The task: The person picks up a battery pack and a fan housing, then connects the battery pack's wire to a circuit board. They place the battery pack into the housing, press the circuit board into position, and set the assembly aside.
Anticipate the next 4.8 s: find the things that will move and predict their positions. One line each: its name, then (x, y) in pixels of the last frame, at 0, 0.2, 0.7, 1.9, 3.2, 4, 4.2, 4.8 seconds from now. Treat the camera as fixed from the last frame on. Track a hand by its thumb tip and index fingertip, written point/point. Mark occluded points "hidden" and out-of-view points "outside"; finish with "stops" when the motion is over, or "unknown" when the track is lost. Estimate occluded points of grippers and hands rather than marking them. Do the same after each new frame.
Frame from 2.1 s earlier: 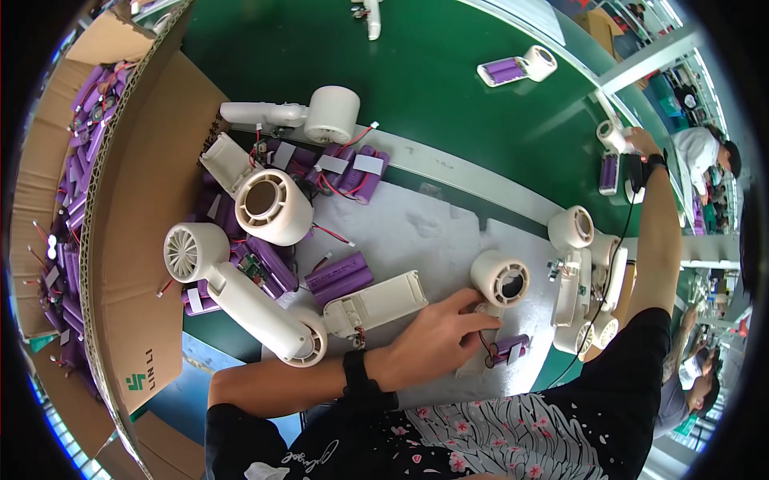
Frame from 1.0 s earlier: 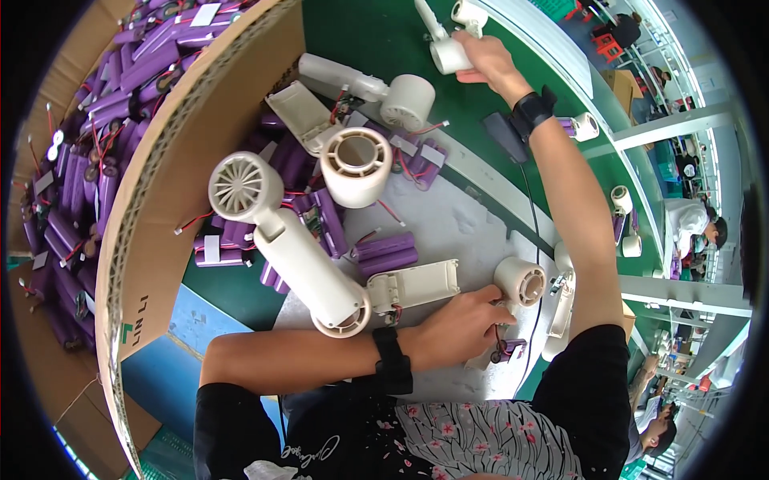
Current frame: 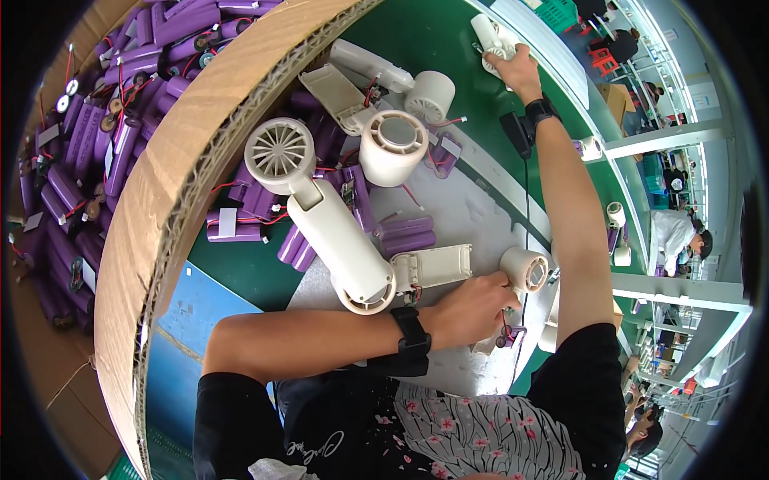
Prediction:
white fan housing with open handle: (493, 50) (499, 57) (545, 129) (481, 223) stops
white fan housing with open handle: (506, 38) (507, 39) (523, 67) (455, 196) stops
left hand: (497, 315)/(512, 311) (498, 314)/(512, 310) (499, 312)/(516, 308) (497, 312)/(512, 310) (489, 301)/(511, 293) (488, 300)/(511, 294) (488, 300)/(510, 294) (492, 305)/(510, 295)
right hand: (490, 60)/(525, 48) (486, 63)/(514, 62) (549, 138)/(542, 108) (523, 253)/(522, 185) (501, 354)/(509, 346) stops

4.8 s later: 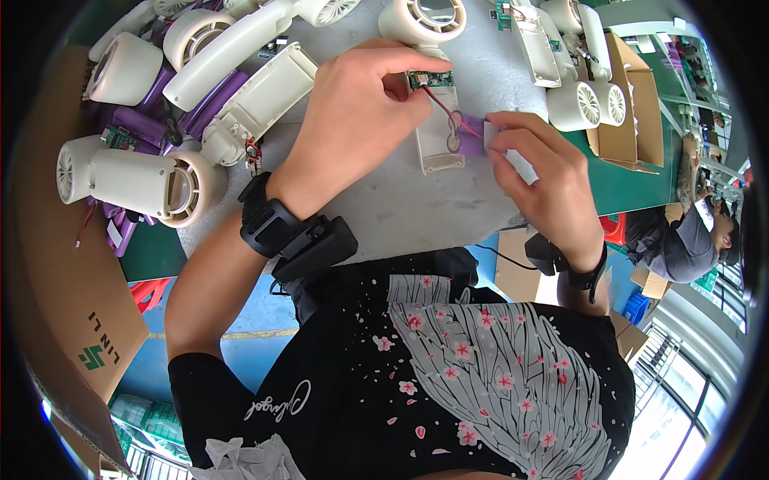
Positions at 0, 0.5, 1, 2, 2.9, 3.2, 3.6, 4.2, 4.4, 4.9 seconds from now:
white fan housing with open handle: (430, 62) (426, 64) (429, 65) (433, 65) (430, 56) (426, 55) (421, 59) (410, 51) (404, 53) (391, 37)
purple battery pack: (476, 136) (477, 134) (474, 136) (511, 144) (449, 141) (442, 138) (438, 133) (427, 120) (422, 120) (413, 104)
left hand: (422, 98)/(441, 72) (412, 98)/(436, 68) (407, 97)/(435, 66) (431, 103)/(447, 66) (415, 89)/(445, 68) (414, 88)/(445, 70) (420, 98)/(446, 71) (427, 126)/(447, 72) (431, 132)/(447, 73) (437, 129)/(449, 75)
right hand: (502, 158)/(501, 147) (565, 120)/(566, 120) (477, 166)/(471, 111) (534, 203)/(478, 87) (460, 186)/(446, 104) (454, 194)/(443, 117) (462, 189)/(448, 126) (454, 186)/(475, 146) (462, 184)/(486, 147) (460, 177)/(452, 117)

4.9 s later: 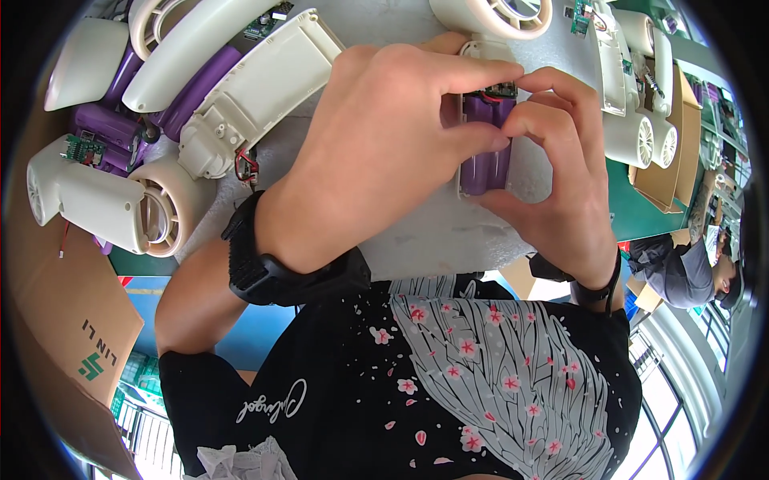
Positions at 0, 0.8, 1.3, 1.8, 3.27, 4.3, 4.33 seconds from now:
white fan housing with open handle: (488, 46) (518, 35) hidden hidden hidden hidden hidden
purple battery pack: (485, 144) (499, 201) hidden hidden hidden hidden hidden
white fan housing with open handle: (160, 20) (160, 20) (160, 20) outside hidden (657, 61) (645, 63)
purple battery pack: hidden hidden hidden hidden hidden (489, 92) (476, 77)
left hand: (482, 137)/(510, 75) (482, 138)/(513, 65) (493, 122)/(512, 64) (505, 137)/(518, 121) (510, 145)/(522, 132) (541, 170)/(522, 121) (539, 147)/(516, 100)
right hand: (492, 189)/(505, 131) (490, 186)/(491, 110) (547, 0)/outside outside unknown

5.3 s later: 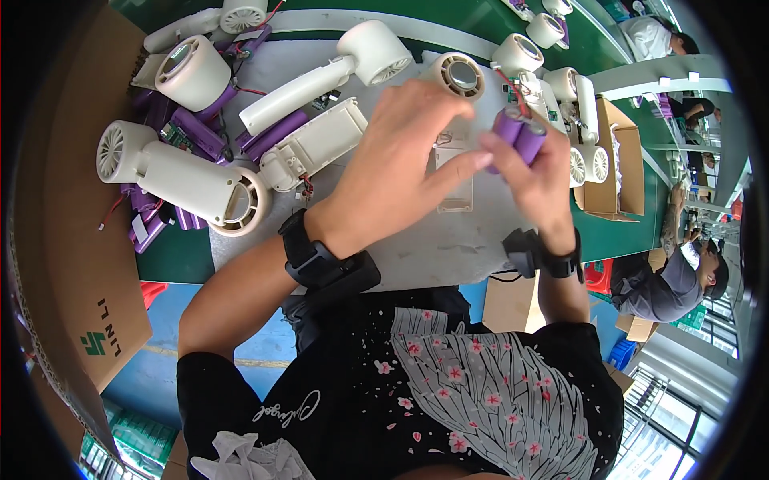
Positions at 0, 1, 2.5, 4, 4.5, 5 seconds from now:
purple battery pack: (514, 140) (477, 170) (476, 174) (500, 173) (497, 162) (500, 162)
small green circuit board: (442, 139) (429, 142) (428, 146) (419, 129) (420, 127) (423, 132)
left hand: (471, 166)/(467, 119) (424, 156)/(436, 128) (421, 161)/(438, 144) (444, 138)/(438, 138) (438, 137)/(441, 131) (441, 147)/(447, 135)
right hand: (478, 156)/(487, 132) (449, 162)/(458, 143) (452, 168)/(451, 146) (459, 160)/(459, 143) (456, 148)/(454, 131) (456, 155)/(454, 139)

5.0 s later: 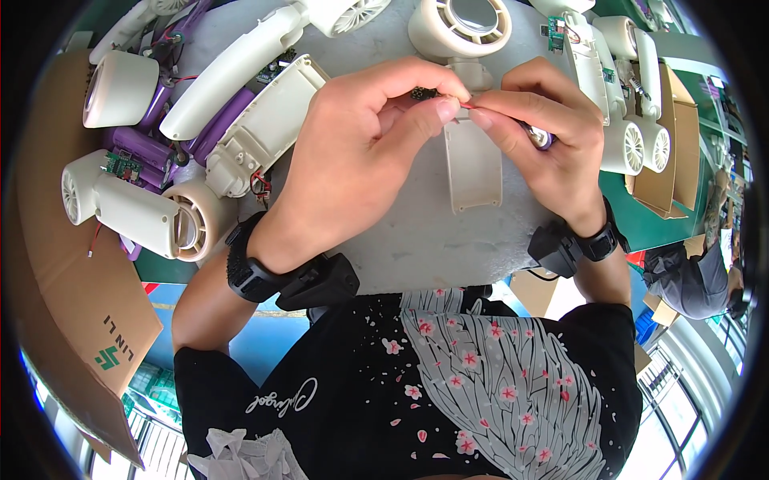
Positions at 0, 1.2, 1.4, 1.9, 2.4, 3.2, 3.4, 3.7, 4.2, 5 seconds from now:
purple battery pack: (538, 134) hidden hidden (529, 140) (530, 129) (526, 124) stops
small green circuit board: (424, 94) hidden hidden (461, 95) (469, 90) (474, 95) (463, 86) (462, 87) stops
left hand: (452, 114)/(462, 94) (442, 124)/(441, 62) (439, 122)/(444, 64) (433, 120)/(463, 65) (428, 112)/(451, 70) (425, 113)/(454, 78) (433, 112)/(453, 73) (443, 118)/(453, 67) (444, 124)/(459, 74) (444, 119)/(459, 68)
right hand: (478, 119)/(475, 99) (475, 119)/(468, 102) (474, 122)/(467, 104) (470, 116)/(476, 89) (472, 111)/(484, 73) (468, 110)/(468, 67) (466, 102)/(470, 67) (473, 94)/(477, 63) (483, 101)/(484, 82) (479, 100)/(480, 78)

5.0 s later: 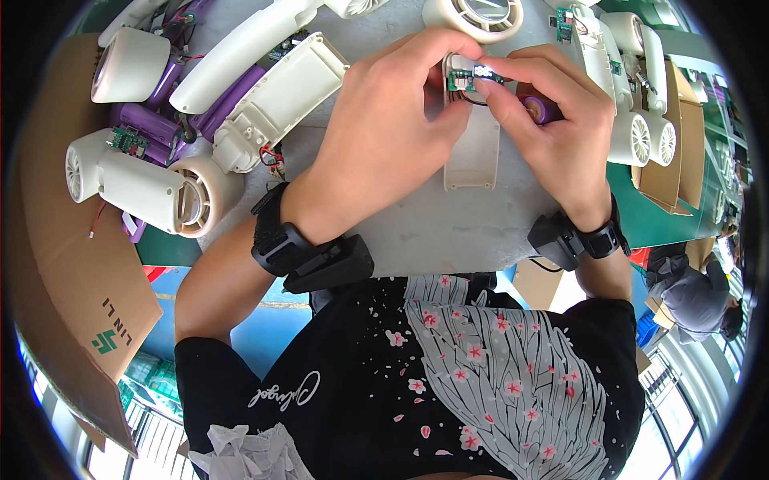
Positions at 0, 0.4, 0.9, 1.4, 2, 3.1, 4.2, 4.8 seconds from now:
white fan housing with open handle: (471, 62) (471, 63) (476, 59) (478, 68) (476, 73) (480, 77) (482, 80) (511, 76)
purple battery pack: (540, 109) (539, 114) (547, 114) (538, 136) (534, 164) (531, 167) (535, 162) (535, 162)
small green circuit board: (472, 78) (472, 83) (470, 84) (487, 99) (475, 97) (478, 103) (479, 107) hidden
left hand: (453, 104)/(469, 54) (449, 108)/(461, 56) (463, 92)/(481, 59) (463, 104)/(492, 82) (457, 117)/(490, 89) (460, 120)/(493, 93) (461, 126)/(493, 97) (480, 133)/(504, 107)
right hand: (489, 86)/(490, 64) (492, 92)/(492, 67) (492, 90)/(495, 65) (498, 138)/(521, 116) (545, 170)/(551, 159) (548, 177)/(553, 165) (715, 148)/(715, 144) unknown

